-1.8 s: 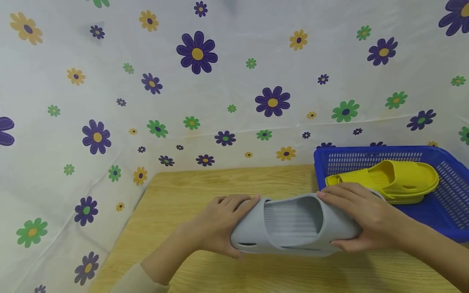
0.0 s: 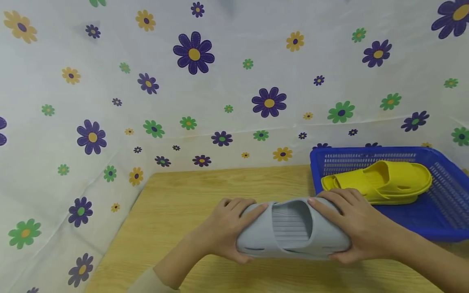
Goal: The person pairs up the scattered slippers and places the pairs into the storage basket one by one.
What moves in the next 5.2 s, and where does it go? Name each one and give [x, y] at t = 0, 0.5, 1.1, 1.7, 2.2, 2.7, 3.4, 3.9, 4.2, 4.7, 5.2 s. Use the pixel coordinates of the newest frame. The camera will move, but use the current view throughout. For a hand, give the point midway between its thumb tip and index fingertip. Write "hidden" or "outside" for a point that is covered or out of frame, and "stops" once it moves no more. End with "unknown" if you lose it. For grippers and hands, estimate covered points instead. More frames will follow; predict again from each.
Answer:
pair of gray slippers: [293, 230] [296, 229] [298, 231] [299, 232] [297, 230] [297, 224] [306, 215] [321, 205] [332, 199] [345, 195] [359, 192]
left hand: [251, 227] [252, 228] [246, 233] [249, 230] [253, 229] [256, 224] [265, 216] [277, 207] [285, 201] [297, 196] [310, 194]
right hand: [304, 223] [311, 223] [317, 224] [318, 225] [308, 226] [307, 219] [313, 210] [327, 202] [337, 197] [346, 195] [362, 187]

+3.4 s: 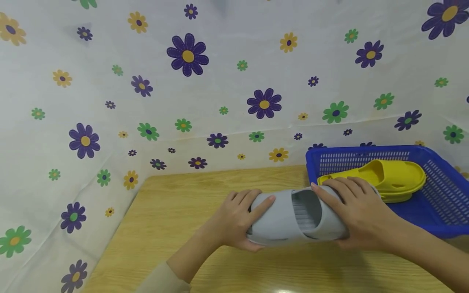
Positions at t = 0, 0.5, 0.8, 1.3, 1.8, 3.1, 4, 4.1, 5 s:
pair of gray slippers: [302, 216] [317, 205] [328, 199] [341, 195] [354, 192] [388, 182] [386, 196] [384, 197] [378, 207]
left hand: [262, 218] [274, 208] [281, 202] [293, 197] [306, 195] [327, 210] [331, 228] [331, 228] unknown
right hand: [309, 211] [323, 202] [333, 197] [342, 195] [357, 186] [400, 183] [388, 188] [386, 189] [384, 201]

